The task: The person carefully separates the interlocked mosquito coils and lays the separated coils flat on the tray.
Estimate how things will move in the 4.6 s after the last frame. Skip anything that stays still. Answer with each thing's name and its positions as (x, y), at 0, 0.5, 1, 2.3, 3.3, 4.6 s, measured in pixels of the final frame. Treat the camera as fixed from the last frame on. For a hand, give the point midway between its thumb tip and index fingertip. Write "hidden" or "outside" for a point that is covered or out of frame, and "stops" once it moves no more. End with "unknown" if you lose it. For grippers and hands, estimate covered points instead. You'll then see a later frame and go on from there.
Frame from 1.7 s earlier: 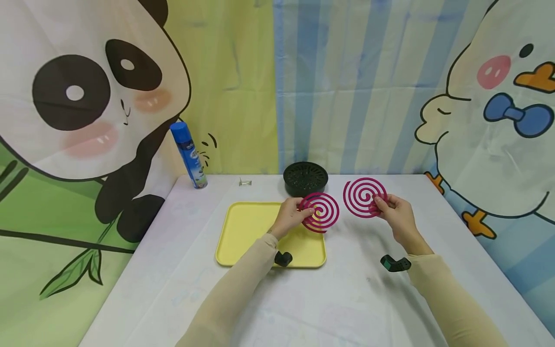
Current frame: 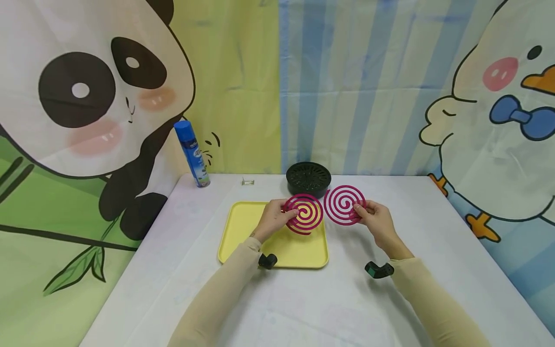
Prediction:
magenta spiral mosquito coil: (304, 213) (294, 212) (285, 210) (261, 217) (255, 228) (255, 232)
magenta spiral mosquito coil: (345, 205) (338, 207) (329, 208) (317, 209) (310, 213) (308, 216)
left hand: (296, 211) (285, 210) (276, 209) (253, 215) (246, 227) (245, 227)
right hand: (354, 205) (347, 206) (337, 208) (326, 209) (319, 212) (316, 215)

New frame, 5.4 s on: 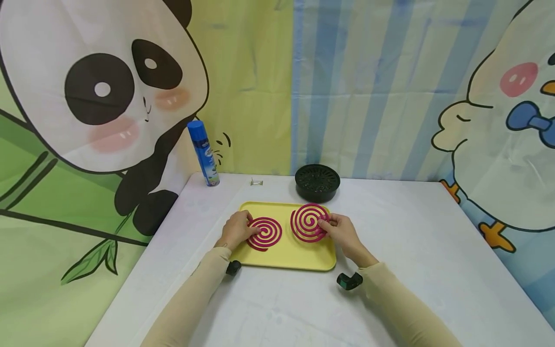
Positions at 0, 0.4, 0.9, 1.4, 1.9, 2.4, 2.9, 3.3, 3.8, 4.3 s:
magenta spiral mosquito coil: (310, 223) (307, 225) (306, 227) (303, 231) (300, 234) stops
left hand: (253, 226) (260, 221) (268, 232) (261, 231) (275, 227) (287, 232) stops
right hand: (318, 222) (316, 223) (313, 226) (310, 228) (307, 229) (308, 227) (311, 226) stops

